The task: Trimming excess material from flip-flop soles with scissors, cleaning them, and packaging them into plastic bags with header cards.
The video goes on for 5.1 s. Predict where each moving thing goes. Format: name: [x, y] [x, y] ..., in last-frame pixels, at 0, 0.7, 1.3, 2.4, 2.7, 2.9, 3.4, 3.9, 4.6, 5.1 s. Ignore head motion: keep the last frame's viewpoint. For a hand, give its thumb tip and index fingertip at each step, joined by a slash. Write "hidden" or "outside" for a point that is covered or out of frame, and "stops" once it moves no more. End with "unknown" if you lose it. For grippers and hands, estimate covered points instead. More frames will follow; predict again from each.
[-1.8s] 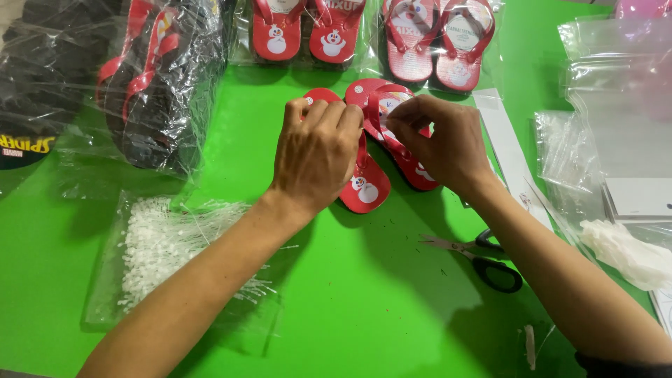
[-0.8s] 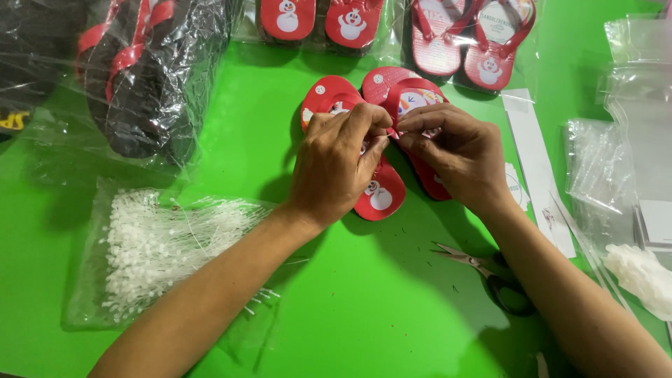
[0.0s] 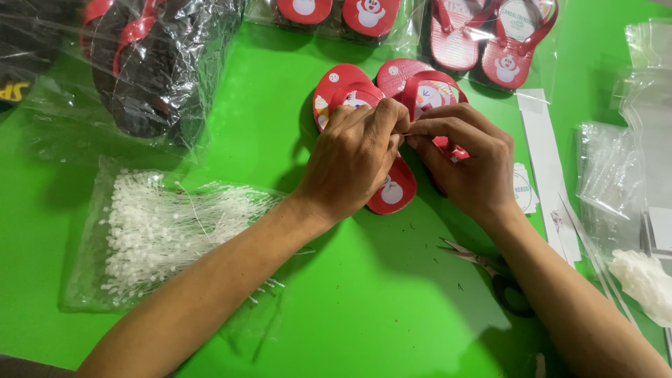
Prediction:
clear plastic bag with white header card: [651, 158] [651, 158] [651, 158] [651, 158] [651, 158] [651, 158] [651, 158] [651, 158] outside outside
thin white plastic loop tie: [406, 134] [408, 138] [408, 134] [408, 137] [410, 134] [412, 133] [422, 138] [425, 148] stops
left hand: [394, 136]/[402, 128] [400, 139]/[406, 129] [406, 136]/[403, 133] [401, 136]/[401, 137] [403, 133]/[402, 133] [404, 133]/[401, 131] [409, 135]/[411, 130] [440, 211]/[443, 196] [306, 268]/[303, 206] [378, 246]/[375, 195]
right hand: [412, 133]/[412, 128] [414, 135]/[414, 133] [415, 135]/[417, 132] [413, 136]/[415, 134] [413, 136]/[417, 130] [414, 134]/[420, 129] [450, 131]/[456, 117] outside outside outside

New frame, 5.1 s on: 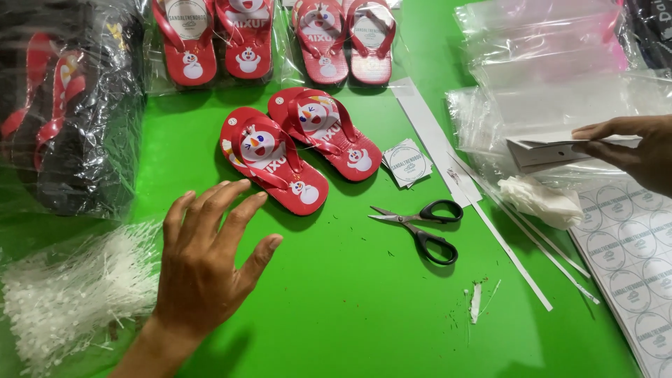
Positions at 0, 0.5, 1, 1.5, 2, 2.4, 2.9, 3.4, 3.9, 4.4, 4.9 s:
red snowman flip-flop: [273, 162] [273, 162] [273, 162] [273, 162] [273, 162] [273, 162] [273, 162] [273, 162] [273, 162] [266, 144] [406, 202]
red snowman flip-flop: [324, 132] [324, 132] [324, 132] [324, 132] [324, 132] [324, 132] [324, 132] [324, 132] [329, 141] [337, 154] [437, 279]
clear plastic bag with white header card: [572, 110] [580, 69] [364, 116] [352, 116] [337, 108] [400, 96] [378, 176] [231, 106] [91, 92] [86, 92] [183, 148]
thin white plastic loop tie: [302, 148] [302, 148] hidden hidden hidden hidden hidden hidden hidden [302, 163] [398, 237]
left hand: [276, 237]/[262, 197] [347, 232]/[335, 182] [388, 226]/[336, 128] [362, 218]/[331, 127] [272, 184]/[274, 117] [406, 161]/[439, 108] [513, 257]/[501, 288] [271, 127]/[270, 123] [77, 146]/[104, 82] [88, 150]/[102, 84] [252, 150]/[258, 142]
right hand: [587, 143]/[580, 136] outside/[640, 27] [395, 196]/[389, 161] [388, 200]/[377, 158] [436, 146]/[470, 134] [410, 167]/[419, 142] [300, 132]/[328, 28] [317, 216]/[307, 211] [316, 126]/[268, 125] [304, 121]/[295, 115] [430, 245]/[423, 216]

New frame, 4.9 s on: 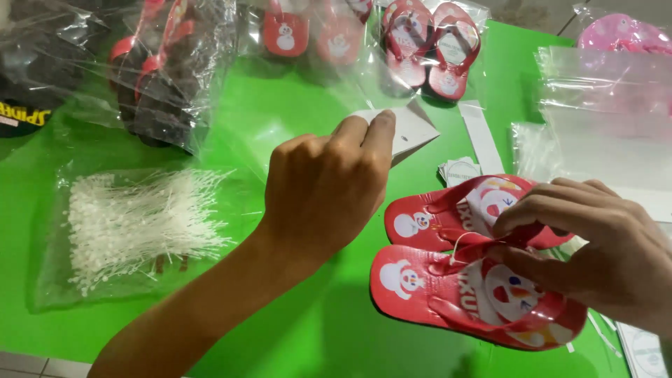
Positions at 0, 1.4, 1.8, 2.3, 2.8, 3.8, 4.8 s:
red snowman flip-flop: [478, 215] [432, 155] [424, 140] [379, 110] [366, 96] [358, 110] [308, 121]
red snowman flip-flop: [478, 297] [372, 187] [346, 166] [317, 139] [311, 139] [315, 142] [279, 158]
clear plastic bag with white header card: [320, 110] [339, 120] [347, 133] [355, 135] [348, 135] [358, 147] [331, 163]
left hand: [369, 129]/[375, 123] [381, 131]/[383, 140] [403, 144]/[404, 150] [425, 161]/[423, 158] [428, 176]/[431, 164] [424, 199]/[428, 202] [396, 232]/[416, 205]
right hand: [497, 261]/[497, 232] [422, 235]/[455, 162] [400, 213]/[416, 178] [404, 186]/[410, 183] [408, 175]/[412, 153] [411, 188]/[399, 181] [337, 207]/[328, 186]

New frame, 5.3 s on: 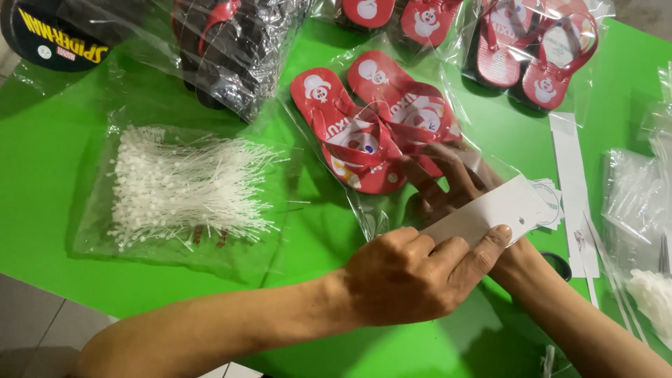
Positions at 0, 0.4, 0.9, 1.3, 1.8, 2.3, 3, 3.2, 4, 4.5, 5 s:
red snowman flip-flop: [404, 105] [404, 103] [407, 102] [414, 110] [416, 108] [430, 109] [401, 107] stops
clear plastic bag with white header card: [404, 152] [404, 151] [411, 155] [418, 157] [420, 157] [433, 167] [411, 161] [416, 154] [429, 156] [427, 156] [424, 160]
small paper label with round logo: [543, 204] [543, 204] [543, 204] [543, 204] [543, 204] [543, 204] [543, 204] [543, 204] [545, 208] [548, 210] [571, 205]
left hand: [467, 252]/[504, 227] [460, 247]/[507, 227] [465, 249]/[516, 227] [462, 247]/[520, 226] [464, 247]/[520, 225] [473, 269]/[535, 249] [464, 251]/[522, 233] [454, 249]/[517, 223] [447, 248]/[500, 216] [450, 247]/[500, 214] [443, 249]/[499, 215]
right hand: [400, 193]/[385, 166] [418, 188]/[393, 155] [429, 182]/[415, 153] [425, 180]/[419, 162] [437, 166]/[411, 140] [425, 140]/[413, 126] [457, 185]/[405, 157] [447, 173]/[429, 134] [555, 219]/[563, 195] [568, 210]/[570, 199] [603, 206]/[596, 204]

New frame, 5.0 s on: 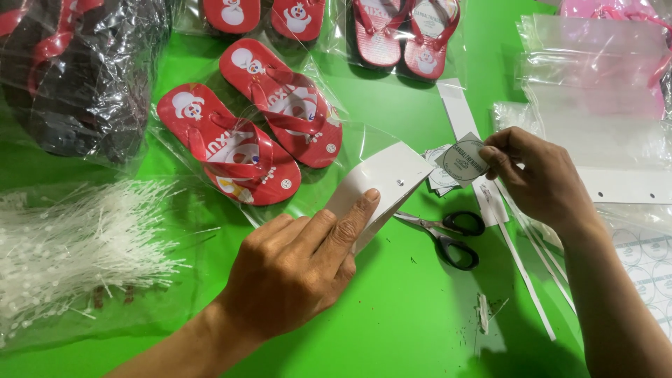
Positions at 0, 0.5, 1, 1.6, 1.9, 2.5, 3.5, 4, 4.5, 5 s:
clear plastic bag with white header card: [292, 155] [282, 153] [268, 161] [257, 160] [257, 161] [257, 163] [256, 167] [258, 168] stops
small paper label with round logo: [465, 160] [479, 223] [330, 189] [275, 137] [237, 156] [228, 160] [224, 160] [225, 160] [231, 158] [234, 157]
left hand: [337, 238]/[373, 191] [338, 230]/[367, 189] [334, 225]/[365, 191] [346, 236]/[372, 202] [341, 235]/[374, 203] [343, 239]/[375, 206] [341, 239]/[373, 212] [342, 240]/[375, 213] stops
right hand: [488, 155]/[484, 154] [506, 224]/[521, 210] [379, 248]/[377, 231] [296, 151]/[290, 154] [251, 174]/[243, 167] [232, 192]/[223, 164] [231, 209]/[212, 175] [225, 205]/[203, 173] [229, 199]/[219, 172] [237, 196]/[213, 163]

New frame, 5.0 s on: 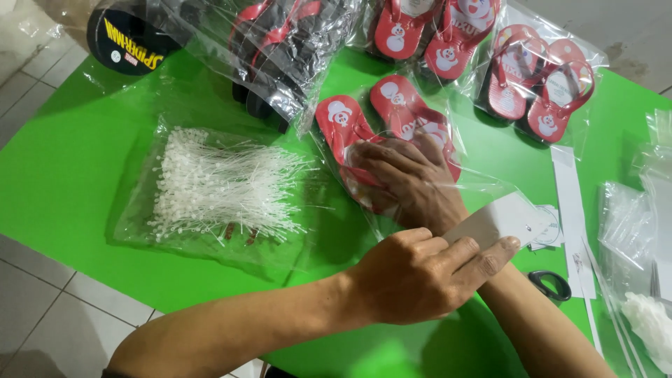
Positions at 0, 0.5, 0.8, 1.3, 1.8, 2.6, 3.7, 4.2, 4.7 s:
red snowman flip-flop: [416, 128] [416, 128] [416, 128] [416, 128] [448, 140] [531, 250] [549, 172] [570, 212] [564, 150]
red snowman flip-flop: [357, 154] [357, 154] [357, 154] [357, 154] [383, 162] [481, 161] [480, 136] [494, 158] [472, 120]
clear plastic bag with white header card: [415, 171] [419, 173] [426, 176] [439, 187] [495, 193] outside outside outside outside
small paper label with round logo: [358, 156] [371, 159] [371, 159] [371, 159] [395, 166] hidden hidden hidden hidden
left hand: [469, 258]/[516, 239] [472, 255]/[515, 234] [480, 285]/[510, 250] [452, 274]/[491, 257] [519, 280]/[556, 251] outside [540, 117]/[521, 119] outside outside
right hand: [360, 188]/[355, 155] [466, 266]/[458, 243] [533, 246]/[554, 203] [538, 237]/[536, 222] [570, 218]/[562, 209] outside unknown

